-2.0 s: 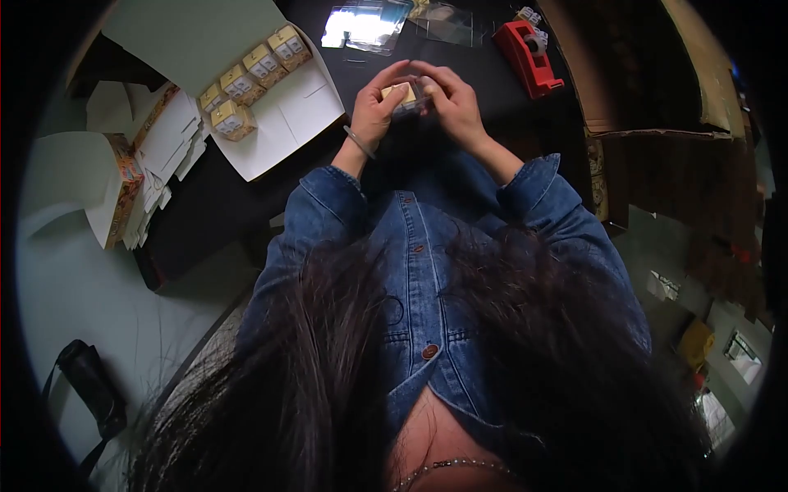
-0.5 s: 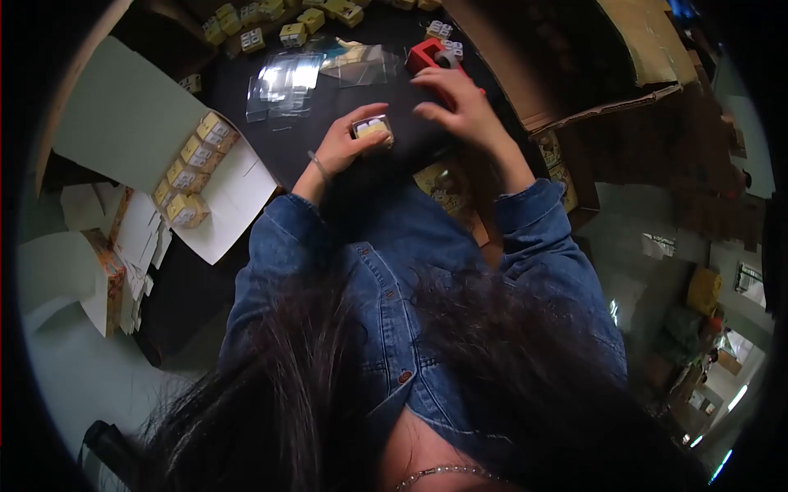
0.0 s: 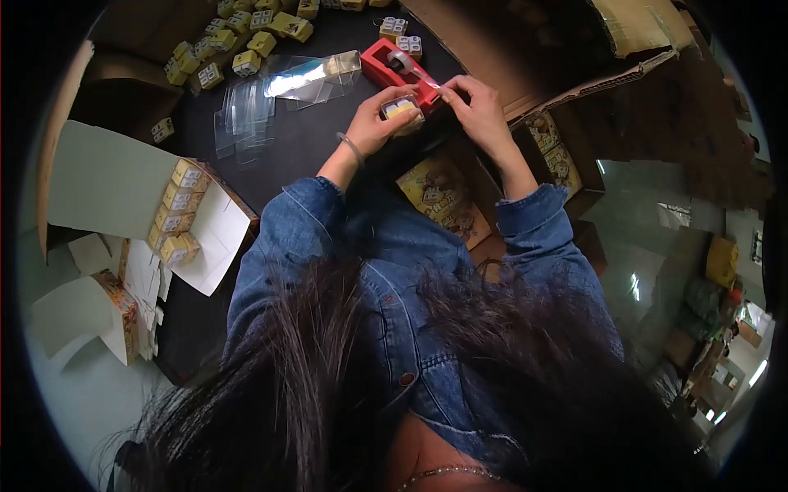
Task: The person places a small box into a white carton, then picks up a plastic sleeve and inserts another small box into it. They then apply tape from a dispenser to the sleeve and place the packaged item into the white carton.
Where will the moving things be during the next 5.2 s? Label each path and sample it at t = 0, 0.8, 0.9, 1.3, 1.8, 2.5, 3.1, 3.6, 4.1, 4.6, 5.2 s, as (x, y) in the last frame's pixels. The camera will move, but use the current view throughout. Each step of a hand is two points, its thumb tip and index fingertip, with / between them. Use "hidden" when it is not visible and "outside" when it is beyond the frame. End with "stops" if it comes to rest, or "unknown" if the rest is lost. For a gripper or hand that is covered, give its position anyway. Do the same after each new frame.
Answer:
clear sleeve pack of yellow boxes: (401, 114) (367, 116) (362, 119) (376, 112) (403, 109) (361, 145) (190, 233) stops
clear plastic sleeve: (323, 79) (323, 79) (323, 79) (323, 79) (323, 79) (323, 79) (323, 79) (323, 79) (302, 118) (290, 111) (280, 219)
left hand: (415, 111)/(416, 94) (369, 110)/(372, 98) (355, 109)/(360, 95) (384, 107)/(378, 88) (412, 102)/(418, 90) (328, 125)/(352, 120) (219, 257)/(213, 247) (236, 261)/(231, 257) (288, 208)/(286, 195) (304, 207)/(289, 185) (275, 265)/(292, 198)
right hand: (440, 93)/(439, 92) (378, 126)/(379, 108) (371, 135)/(381, 115) (389, 120)/(395, 79) (443, 107)/(437, 110) (369, 184)/(353, 167) (181, 232)/(175, 222) (181, 233)/(165, 210) (299, 100)/(297, 77) (254, 111)/(257, 104) (282, 177)/(279, 171)

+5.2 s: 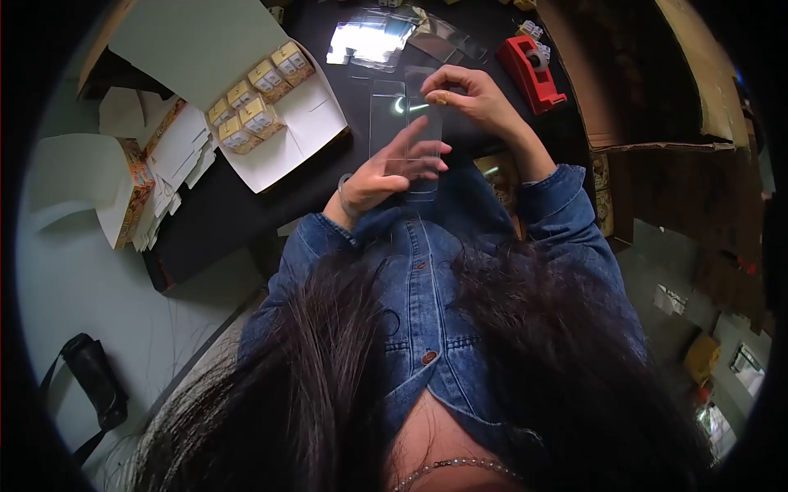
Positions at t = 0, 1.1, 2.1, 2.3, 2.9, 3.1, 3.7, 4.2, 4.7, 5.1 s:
clear plastic sleeve: (404, 133) (416, 124) (404, 125) (409, 114) (422, 104) (427, 98) (436, 94) (423, 94) (399, 164) (385, 112)
small yellow-orange printed box: hidden hidden hidden hidden hidden hidden hidden outside (405, 115) (481, 117)
left hand: (396, 168)/(429, 118) (430, 145)/(419, 93) (421, 130)/(391, 90) (425, 122)/(394, 85) (402, 85)/(402, 84) (402, 84)/(403, 81) (408, 83)/(408, 79) (406, 81)/(408, 77) (396, 113)/(414, 123) (338, 106)/(365, 103)
right hand: (428, 95)/(423, 90) (427, 95)/(414, 87) (418, 107)/(409, 96) (423, 103)/(418, 77) (563, 11)/(573, 13) (577, 2)/(588, 8) outside outside (435, 129)/(414, 85) (495, 124)/(470, 79)

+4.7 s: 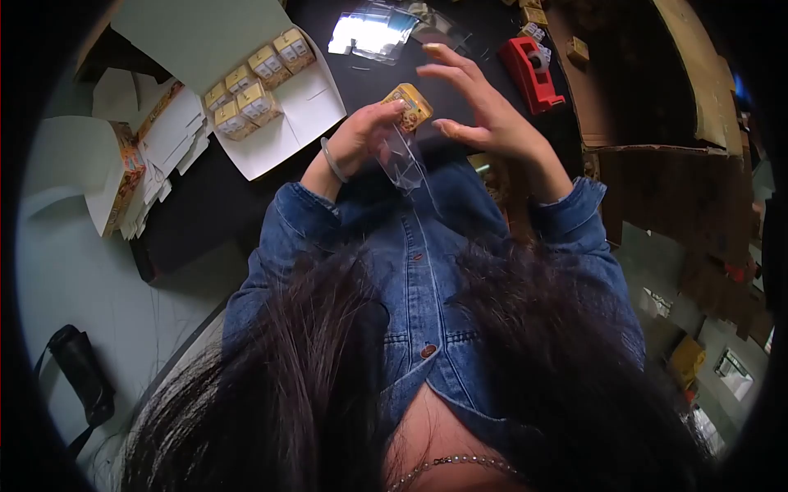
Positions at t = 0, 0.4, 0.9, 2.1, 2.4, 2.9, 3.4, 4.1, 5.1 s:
clear plastic sleeve: (399, 155) (387, 103) (397, 115) (422, 147) (406, 92) (406, 90) (405, 93) (410, 110) (413, 106)
small yellow-orange printed box: (408, 107) (487, 112) (426, 111) (408, 166) (399, 95) (400, 95) (400, 98) hidden hidden
small yellow box with white label: hidden hidden hidden hidden outside (456, 14) (431, 63) (402, 96) (414, 104)
left hand: (400, 104)/(416, 115) (341, 94)/(368, 93) (341, 104)/(359, 89) (416, 147)/(422, 114) (411, 108)/(387, 86) (412, 107)/(387, 82) (412, 108)/(388, 85) (415, 116)/(398, 87) (424, 124)/(418, 92)
right hand: (439, 122)/(421, 77) (501, 120)/(477, 75) (432, 123)/(444, 84) (443, 139)/(422, 132) outside (457, 4)/outside (438, 77)/(433, 48) (413, 102)/(402, 70) (418, 101)/(409, 87)

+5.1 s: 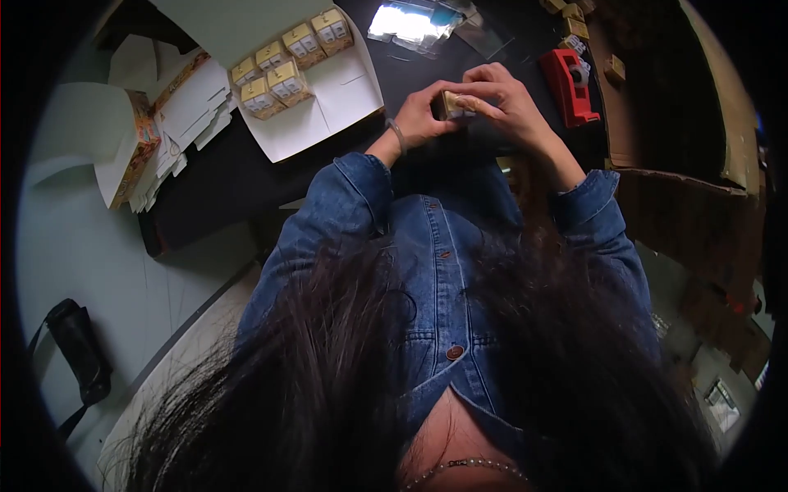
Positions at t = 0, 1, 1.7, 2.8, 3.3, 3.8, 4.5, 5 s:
clear plastic sleeve: (456, 106) (504, 91) (557, 112) (551, 101) (560, 115) (554, 110) (332, 69) (313, 64)
small yellow box with white label: (457, 103) (504, 88) (558, 109) hidden hidden hidden (326, 60) (309, 60)
left hand: (463, 125)/(461, 91) (514, 99)/(520, 72) (576, 122)/(581, 105) (566, 99)/(569, 83) (575, 113)/(582, 108) (573, 113)/(577, 103) (363, 138)/(353, 121) (368, 135)/(361, 117)
right hand: (463, 101)/(456, 85) (534, 101)/(545, 71) (580, 132)/(574, 129) (581, 112)/(598, 97) (587, 127)/(581, 126) (563, 124)/(577, 112) (340, 71)/(329, 44) (465, 36)/(494, 14)

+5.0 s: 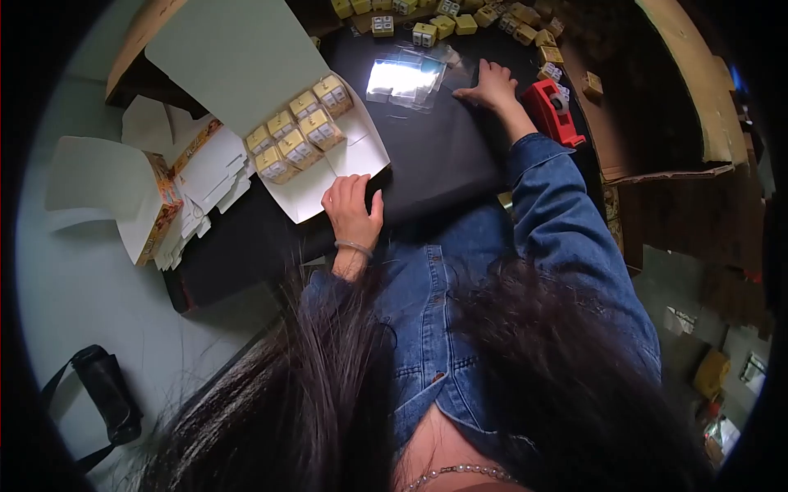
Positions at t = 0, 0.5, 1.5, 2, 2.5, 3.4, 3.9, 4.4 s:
clear plastic sleeve: (465, 81) (442, 113) (443, 178) (446, 189) (451, 176) (441, 164) (438, 178) (449, 145)
left hand: (380, 193)/(371, 177) (451, 166)/(431, 140) (451, 195)/(461, 155) (450, 209)/(461, 167) (465, 194)/(437, 123) (461, 185)/(441, 142) (460, 188)/(428, 142) (452, 130)/(449, 120)
right hand: (451, 85)/(474, 59) (456, 107)/(475, 91) (464, 161)/(462, 150) (465, 178)/(461, 180) (453, 166)/(445, 160) (464, 156)/(449, 138) (467, 175)/(456, 163) (476, 149)/(469, 104)

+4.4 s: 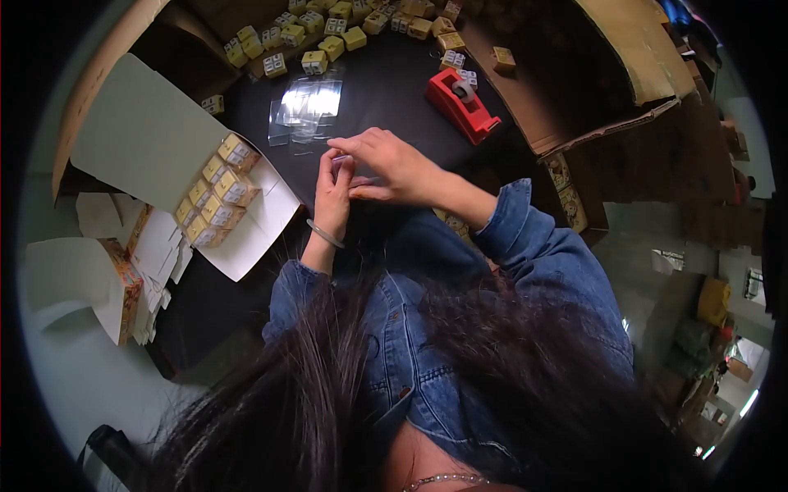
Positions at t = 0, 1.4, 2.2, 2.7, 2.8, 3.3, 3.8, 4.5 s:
clear plastic sleeve: (350, 172) (364, 242) (329, 194) (322, 197) (322, 204) (341, 182) (350, 159) (347, 161)
small yellow-orange printed box: hidden (349, 196) (348, 186) (318, 196) (296, 208) (338, 201) (345, 164) (345, 167)
left hand: (343, 159)/(344, 147) (312, 181)/(354, 179) (281, 187)/(298, 175) (277, 198)/(279, 181) (273, 202)/(281, 184) (341, 198)/(335, 168) (355, 178)/(329, 158) (358, 179)/(330, 159)
right hand: (366, 173)/(341, 133) (360, 218)/(334, 177) (353, 201)/(353, 163) (347, 212)/(332, 194) (353, 227)/(321, 206) (354, 164)/(340, 162) (319, 38)/(330, 23) (381, 118)/(367, 115)

